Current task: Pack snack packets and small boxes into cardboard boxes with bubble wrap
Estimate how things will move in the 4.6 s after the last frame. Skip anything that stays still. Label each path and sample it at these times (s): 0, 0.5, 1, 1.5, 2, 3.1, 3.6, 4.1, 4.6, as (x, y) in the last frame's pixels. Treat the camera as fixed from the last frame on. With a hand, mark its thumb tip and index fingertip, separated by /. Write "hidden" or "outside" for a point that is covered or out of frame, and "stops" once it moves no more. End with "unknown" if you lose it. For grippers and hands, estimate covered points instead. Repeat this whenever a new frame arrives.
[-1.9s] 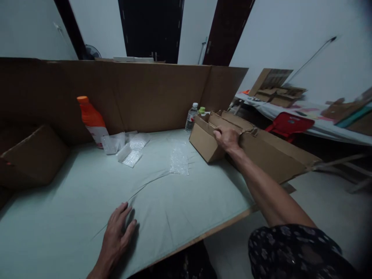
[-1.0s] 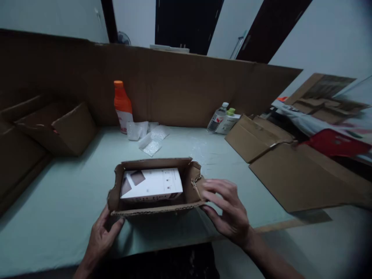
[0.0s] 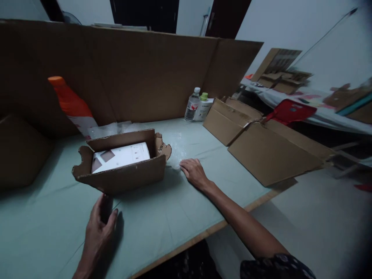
cardboard box with white carton: (122, 164) (122, 164) (122, 164) (122, 164) (122, 164) (122, 164) (122, 164) (129, 159) (90, 188)
bubble wrap sheet: (176, 153) (176, 206) (174, 210) (173, 215) (165, 218) (148, 141) (144, 150) (143, 145) (94, 172)
left hand: (115, 208)/(104, 195) (162, 248)/(166, 222) (163, 225)/(160, 204) (163, 225)/(165, 209) (156, 222)/(156, 210) (114, 195)/(111, 185) (109, 196)/(110, 189) (111, 175)/(104, 161) (63, 232)/(55, 222)
right hand: (181, 168)/(178, 168) (182, 230)/(178, 234) (183, 229)/(178, 226) (183, 233)/(177, 224) (177, 231)/(171, 223) (160, 137)/(159, 135) (153, 142)/(151, 145) (155, 164)/(158, 157) (125, 185)/(126, 175)

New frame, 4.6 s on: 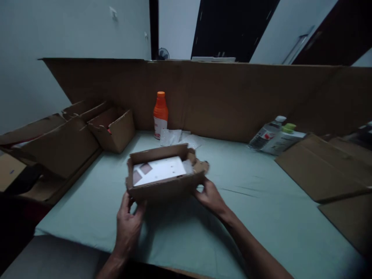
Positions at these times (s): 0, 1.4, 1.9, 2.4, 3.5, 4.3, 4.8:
cardboard box with white carton: (164, 176) hidden (101, 160) stops
cardboard box with white carton: (352, 225) (352, 225) outside outside (186, 167) (180, 170) (186, 163)
bubble wrap sheet: hidden (182, 156) (182, 156) (182, 156) (182, 156) (182, 156) (224, 182)
right hand: (188, 187)/(188, 179) (177, 194)/(178, 187) outside (327, 250)/(315, 243) (203, 151)/(199, 153) (251, 206)/(250, 202) (218, 187)/(209, 174)

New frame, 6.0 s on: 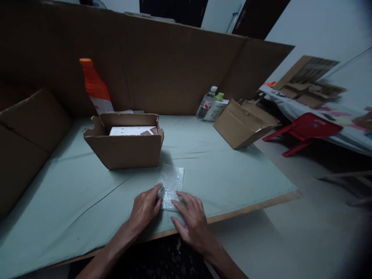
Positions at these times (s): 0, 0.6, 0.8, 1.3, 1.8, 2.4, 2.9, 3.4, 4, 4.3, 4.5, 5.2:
cardboard box with white carton: (127, 143) (127, 143) (127, 143) (127, 143) (127, 143) (127, 143) (127, 141) (132, 140) (157, 143) (94, 146) (73, 135) (64, 115)
bubble wrap sheet: (171, 187) (173, 190) (173, 189) (168, 190) (160, 204) (118, 121) (112, 127) (108, 132) (131, 134) (62, 150) hidden hidden
left hand: (158, 198)/(161, 184) (159, 197)/(163, 189) (160, 205)/(165, 193) (158, 196)/(156, 185) (154, 201)/(149, 183) (106, 152)/(87, 139) (108, 158)/(96, 145) (106, 155)/(97, 143) (127, 158)/(124, 145) (77, 172)/(63, 164) (83, 166)/(62, 155) (92, 146)/(80, 135)
right hand: (175, 212)/(171, 201) (178, 207)/(174, 200) (178, 207)/(173, 203) (178, 202)/(172, 197) (168, 211)/(166, 193) (127, 114)/(126, 117) (101, 129)/(104, 130) (165, 140)/(167, 134) (174, 154)/(178, 149) (127, 145)/(125, 134) (106, 135)/(102, 124) (98, 146)/(95, 143)

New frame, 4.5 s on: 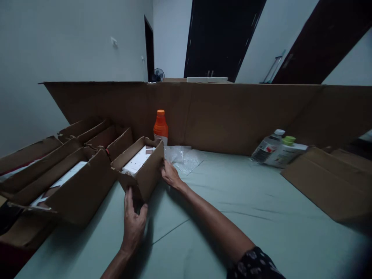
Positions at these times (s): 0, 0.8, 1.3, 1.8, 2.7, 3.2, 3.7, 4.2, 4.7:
cardboard box with white carton: (139, 168) (135, 149) stops
cardboard box with purple-edged packets: (328, 184) (328, 184) (328, 184) (351, 193) (221, 219) (196, 188) (196, 184) (222, 201) (222, 201)
bubble wrap sheet: (191, 160) (191, 160) (191, 160) (191, 160) (191, 160) (191, 160) (205, 191) (231, 247) (234, 240)
left hand: (143, 200)/(130, 185) (146, 177)/(139, 166) unknown
right hand: (161, 170)/(159, 160) (149, 177)/(147, 174) (248, 189)/(242, 184) (366, 188)/(354, 191) (271, 238)/(247, 229) unknown

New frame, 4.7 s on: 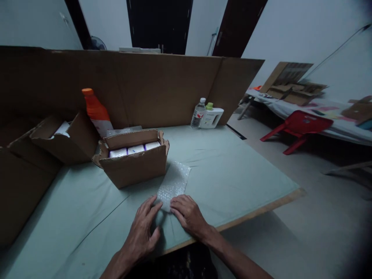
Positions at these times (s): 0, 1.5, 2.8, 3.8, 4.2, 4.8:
bubble wrap sheet: (173, 184) (154, 196) (159, 171) (134, 150) (137, 148) (141, 157)
left hand: (154, 226)/(162, 204) (119, 222)/(129, 218) (125, 191)/(133, 180) (123, 146)/(113, 161) (100, 175)/(90, 163) (121, 185)/(116, 176)
right hand: (170, 209)/(167, 209) (189, 194)/(182, 195) (192, 172)/(186, 169) (147, 144)/(156, 150) (166, 164)/(167, 152) (165, 172)/(166, 170)

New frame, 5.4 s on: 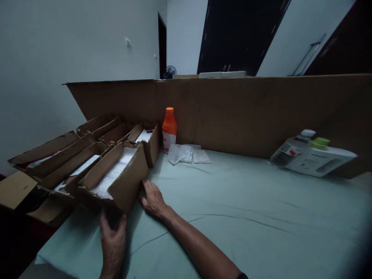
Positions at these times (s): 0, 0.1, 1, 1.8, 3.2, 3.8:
cardboard box with purple-edged packets: (113, 177) (113, 175) (120, 171) stops
black smartphone: (32, 200) (32, 200) (32, 200) (35, 192) (22, 195) (22, 195)
right hand: (142, 197)/(141, 180) (142, 200)/(139, 183) (141, 199)/(135, 193) (143, 194)/(139, 193) (142, 192)/(140, 192) (123, 166)/(121, 159)

